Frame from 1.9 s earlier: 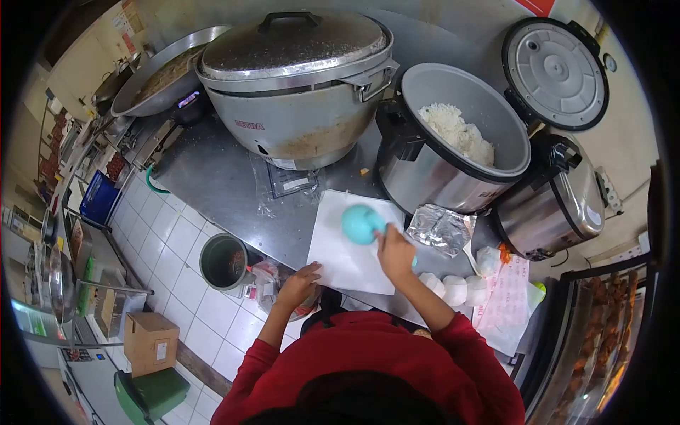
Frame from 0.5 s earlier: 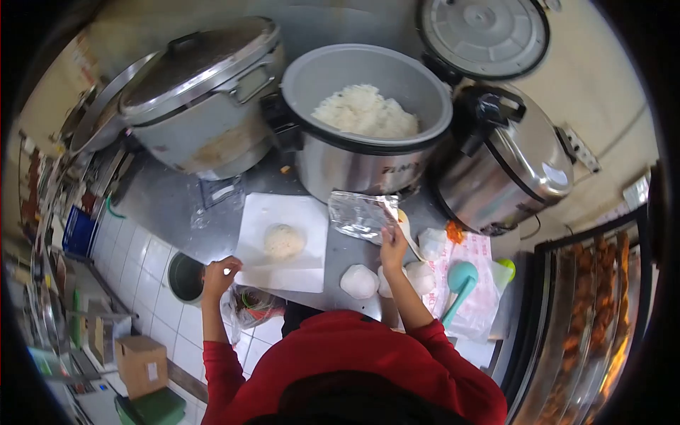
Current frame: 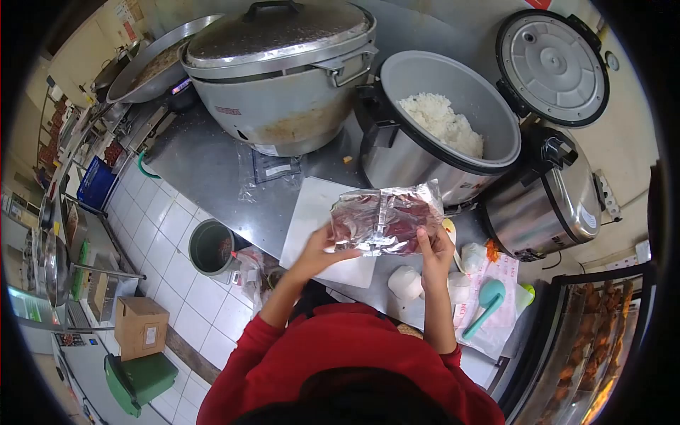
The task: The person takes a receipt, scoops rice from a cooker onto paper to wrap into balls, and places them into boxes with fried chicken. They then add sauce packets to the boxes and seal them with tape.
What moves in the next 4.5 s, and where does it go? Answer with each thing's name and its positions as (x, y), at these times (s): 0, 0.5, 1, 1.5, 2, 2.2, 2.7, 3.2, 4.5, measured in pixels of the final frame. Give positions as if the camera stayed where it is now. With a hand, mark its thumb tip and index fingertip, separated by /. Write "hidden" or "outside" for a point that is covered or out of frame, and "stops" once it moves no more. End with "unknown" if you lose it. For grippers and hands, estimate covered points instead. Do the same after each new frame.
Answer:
silver foil seasoning pouch: (386, 220) (379, 208) (383, 216) (375, 217) (378, 216) (375, 213) (368, 205) (360, 206) (375, 212)
left hand: (353, 252)/(349, 227) (351, 256)/(339, 226) (288, 269)/(288, 263) (285, 260)/(284, 258) stops
right hand: (420, 233)/(422, 222) (372, 238)/(375, 236) (378, 242)/(380, 248) (375, 242)/(377, 250) (377, 241)/(384, 248) (377, 236)/(386, 241) (375, 228)/(377, 239) (374, 227)/(378, 234) (382, 235)/(385, 237)

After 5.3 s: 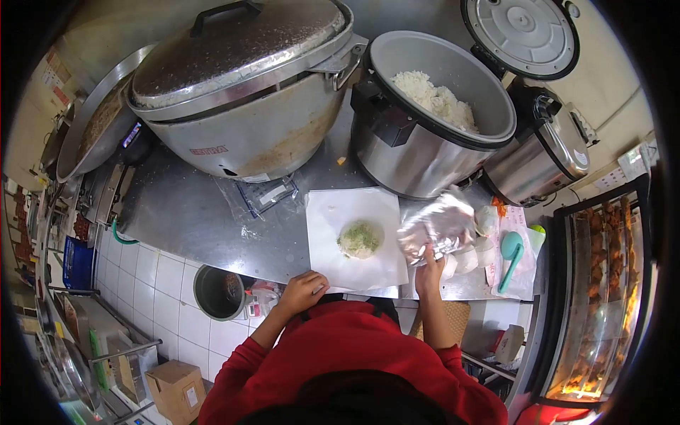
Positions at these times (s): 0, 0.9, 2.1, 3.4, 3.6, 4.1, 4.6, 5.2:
silver foil seasoning pouch: (437, 226) (437, 202) stops
white paper wrapper for a rice ball: (357, 239) (360, 246) (353, 253) (354, 258) (356, 258) (356, 259) (356, 254) (355, 262)
left hand: (326, 287)/(324, 285) (321, 246)/(318, 243) (351, 289)/(367, 278) (355, 282)/(370, 269) (352, 268)/(357, 245) (331, 273)/(332, 263) (334, 256)/(331, 241) (337, 276)/(332, 267)
right hand: (429, 244)/(429, 241) (407, 237)/(402, 232) (383, 235)/(387, 235) (379, 267)/(373, 261) (377, 266)/(372, 259) (385, 275)/(381, 266) (376, 259)/(385, 250) (372, 281)/(377, 260)

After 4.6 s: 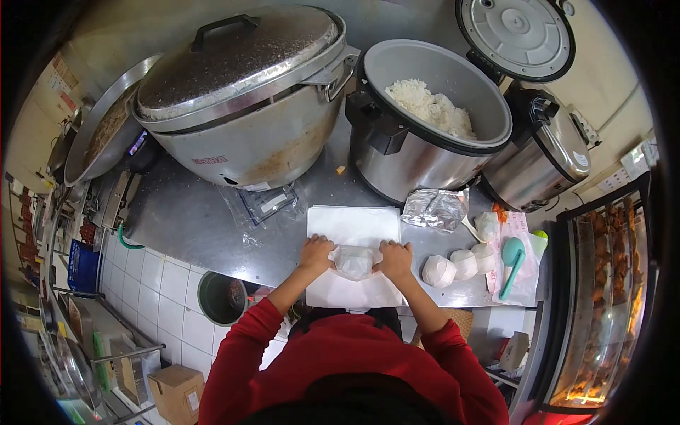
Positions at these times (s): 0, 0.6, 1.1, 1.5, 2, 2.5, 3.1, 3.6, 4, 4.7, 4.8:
white paper wrapper for a rice ball: (355, 261) (353, 269) (355, 274) (381, 263) (394, 287) (394, 254) (385, 245) (378, 239) (373, 235) (360, 267) (371, 267)
stack of white wrapping papers: (354, 256) (350, 256) (349, 254) (342, 242) stops
hinged rice cooker lid: (515, 28) (515, 28) (515, 28) (515, 28) (515, 28) (515, 28) (514, 27) (512, 25) outside (458, 86) (461, 88)
left hand: (333, 264)/(330, 248) (336, 283)/(331, 274) (343, 284)/(351, 264) (354, 276)/(353, 275) (373, 269)/(351, 239) (389, 242)/(403, 234) (337, 217)/(368, 218) (344, 214)/(373, 215) (357, 217)/(374, 214) (342, 248)/(363, 246) (354, 248)/(375, 247)
right hand: (374, 266)/(384, 257) (371, 288)/(375, 267) (361, 293)/(372, 264) (361, 280)/(371, 253) (390, 313)/(374, 268) (397, 270)/(400, 241) outside unknown

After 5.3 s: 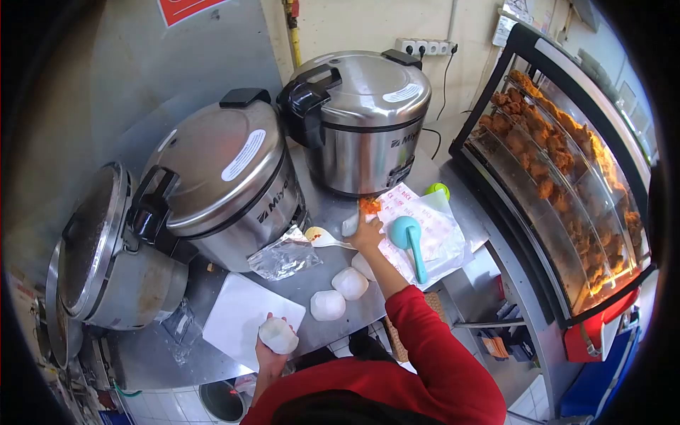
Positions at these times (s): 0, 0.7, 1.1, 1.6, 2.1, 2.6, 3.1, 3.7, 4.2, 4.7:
white paper wrapper for a rice ball: (277, 336) (354, 368) outside outside outside hidden (576, 409) (610, 349) (618, 285) (605, 249)
paper-wrapped rice ball: (354, 225) (396, 371) outside outside hidden hidden hidden (621, 342) (627, 283) (612, 228)
left hand: (259, 327)/(269, 316) (368, 363)/(384, 369) outside outside unknown
right hand: (344, 241)/(366, 210) (380, 383)/(417, 366) outside unknown

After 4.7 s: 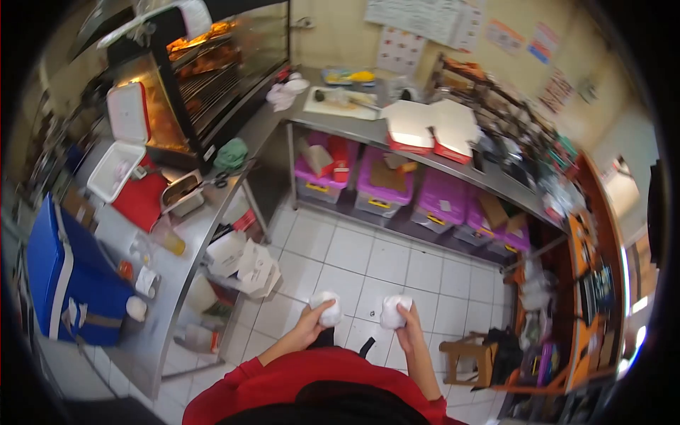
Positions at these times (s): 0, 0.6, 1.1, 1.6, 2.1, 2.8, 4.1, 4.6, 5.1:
white paper wrapper for a rice ball: (325, 308) (268, 172) (245, 137) stops
paper-wrapped rice ball: (395, 311) (334, 179) (263, 122) (265, 122) (265, 122) (265, 122) (265, 122) (260, 117) (268, 98)
red and white takeout box: (317, 158) (317, 158) (313, 160) (310, 162) (323, 161) (322, 160) (245, 142) (246, 145) (242, 150)
left hand: (331, 303)/(329, 297) (279, 154)/(264, 160) (253, 121)/(243, 119) (304, 159)/(299, 157) (316, 158)/(308, 153) (309, 167)/(314, 167) (229, 129)/(230, 139) (226, 131)/(226, 137) (223, 134)/(223, 139)
right hand: (398, 306)/(399, 296) (325, 161)/(331, 159) (263, 117)/(265, 106) (310, 155)/(312, 157) (317, 151)/(320, 154) (316, 152)/(314, 153) (287, 70)/(286, 69) (261, 117)/(255, 109) (264, 102)/(261, 97)

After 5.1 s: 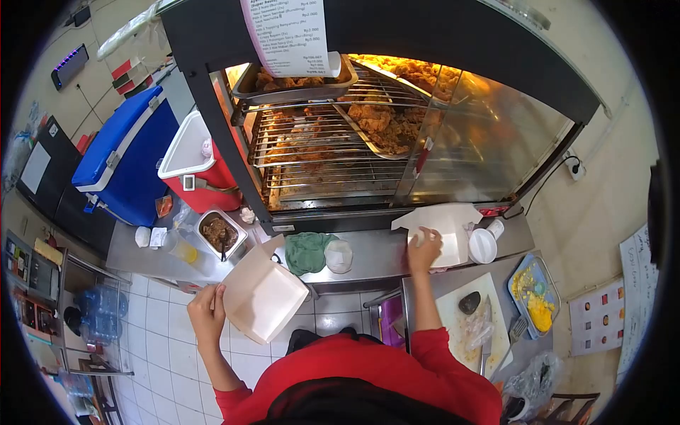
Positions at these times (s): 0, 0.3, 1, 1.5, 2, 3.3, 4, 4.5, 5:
white paper wrapper for a rice ball: (339, 256) (335, 251) (356, 262) stops
red and white takeout box: (266, 295) (273, 289) (383, 242) (377, 244) (367, 243) stops
sliding glass warmer door: (483, 147) (483, 147) (483, 147) (483, 147) (487, 146) (417, 141) (440, 149) (418, 142) (387, 128)
left hand: (220, 287)/(220, 288) (231, 283)/(230, 283) (370, 230)/(367, 226) (361, 223)/(358, 220) (324, 281)/(319, 262) (282, 300)/(287, 290) (227, 328)/(228, 319) (285, 295)/(296, 292) (300, 323)/(312, 319)
right hand: (407, 242)/(414, 230) (328, 263)/(333, 239) (351, 273)/(353, 250) (345, 270)/(346, 247) (414, 157)/(429, 148) (497, 163)/(501, 149) (496, 145)/(505, 148) (480, 165)/(501, 171) (477, 172)/(491, 173)

